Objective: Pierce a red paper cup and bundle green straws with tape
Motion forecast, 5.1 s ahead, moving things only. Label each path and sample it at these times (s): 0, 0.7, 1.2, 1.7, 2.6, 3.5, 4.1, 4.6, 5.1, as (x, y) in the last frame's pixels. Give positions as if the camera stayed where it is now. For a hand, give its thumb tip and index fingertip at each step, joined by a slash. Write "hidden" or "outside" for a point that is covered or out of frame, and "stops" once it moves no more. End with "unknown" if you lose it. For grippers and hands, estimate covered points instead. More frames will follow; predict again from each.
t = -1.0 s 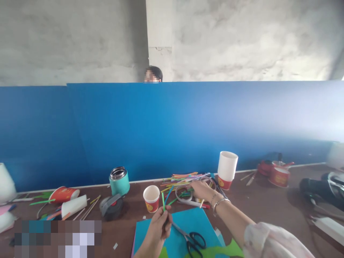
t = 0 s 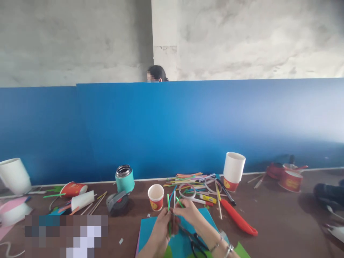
bundle of green straws: (170, 211) (173, 214) (172, 219) (174, 220) (176, 222) (173, 214) (172, 221) (169, 220) (176, 219)
left hand: (172, 207)/(173, 212) (175, 210)/(179, 215) (177, 210)/(177, 219) (180, 213)/(180, 221) (178, 210)/(182, 222) (177, 209)/(177, 219) (177, 210)/(177, 221) (174, 210)/(174, 218) (182, 216)/(182, 225)
right hand: (173, 209)/(176, 210) (174, 198)/(170, 190) (173, 202)/(168, 199) (171, 200)/(169, 202) (175, 198)/(171, 200) (172, 201)/(169, 204) (172, 201)/(168, 205) (189, 190)/(186, 190) (177, 204)/(171, 215)

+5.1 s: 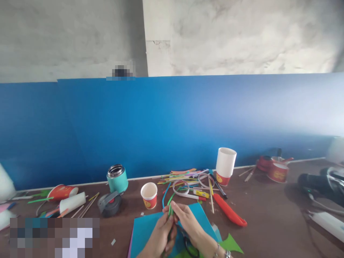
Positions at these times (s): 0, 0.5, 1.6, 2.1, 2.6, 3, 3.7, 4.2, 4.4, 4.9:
bundle of green straws: (170, 216) (171, 218) (173, 223) (172, 225) (169, 228) (166, 217) hidden hidden hidden (159, 203)
clear tape roll: hidden hidden hidden (109, 177) (177, 220) (171, 212) hidden hidden hidden (171, 212)
left hand: (176, 213)/(176, 222) (177, 212)/(178, 225) (106, 192)/(102, 192) (107, 180)/(108, 178) (178, 218)/(182, 225) (171, 208)/(170, 217) unknown
right hand: (171, 202)/(165, 212) (171, 204)/(166, 204) (175, 200)/(172, 201) (174, 198)/(170, 199) (172, 201)/(167, 202) (175, 198)/(170, 193) (116, 206)/(110, 194) (110, 190)/(112, 186) (112, 193)/(114, 189) (173, 203)/(172, 205)

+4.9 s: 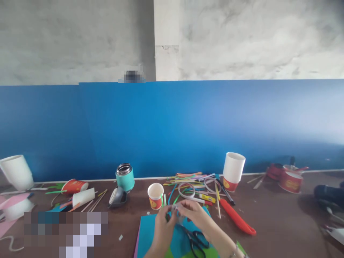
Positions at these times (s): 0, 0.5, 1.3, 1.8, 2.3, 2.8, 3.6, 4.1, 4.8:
bundle of green straws: (164, 204) (175, 213) (177, 227) (177, 223) (173, 223) (169, 216) (170, 211) stops
clear tape roll: (176, 214) (194, 217) (192, 222) (192, 225) (191, 227) (188, 214) (181, 211) (183, 213) (182, 211)
left hand: (178, 207)/(177, 210) (181, 214)/(180, 201) (185, 223)/(185, 240) (184, 213)/(182, 226) (180, 211)/(180, 222) (173, 201)/(173, 212) (184, 213)/(180, 214) (185, 215)/(182, 216) (185, 217)/(182, 214)
right hand: (178, 204)/(177, 206) (184, 198)/(184, 212) unknown

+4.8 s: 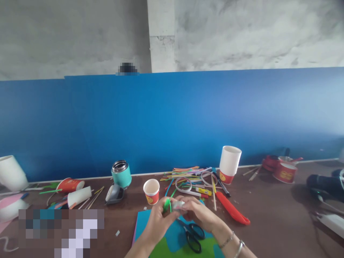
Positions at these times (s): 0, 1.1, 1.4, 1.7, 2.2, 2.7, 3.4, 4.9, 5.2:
left hand: (181, 212)/(179, 208) (177, 209)/(181, 214) (179, 213)/(179, 217) (181, 214)/(180, 219) (179, 212)/(179, 218) (178, 211)/(179, 216) (178, 211)/(179, 214) (173, 207)/(173, 209) (176, 211)/(172, 214)
right hand: (183, 208)/(181, 212) (182, 207)/(181, 217) (180, 212)/(178, 217) (183, 213)/(184, 223) (182, 213)/(183, 220) (180, 210)/(182, 220) (179, 207)/(181, 218) (179, 211)/(179, 213) (182, 209)/(180, 207)

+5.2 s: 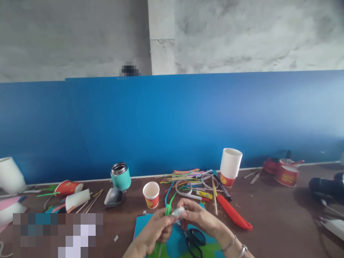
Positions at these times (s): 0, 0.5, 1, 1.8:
clear tape roll: (178, 214) (179, 215) (179, 216) (180, 221)
right hand: (182, 213)/(181, 211) (180, 218)/(181, 213) (185, 214)/(181, 212) (185, 223)/(182, 218)

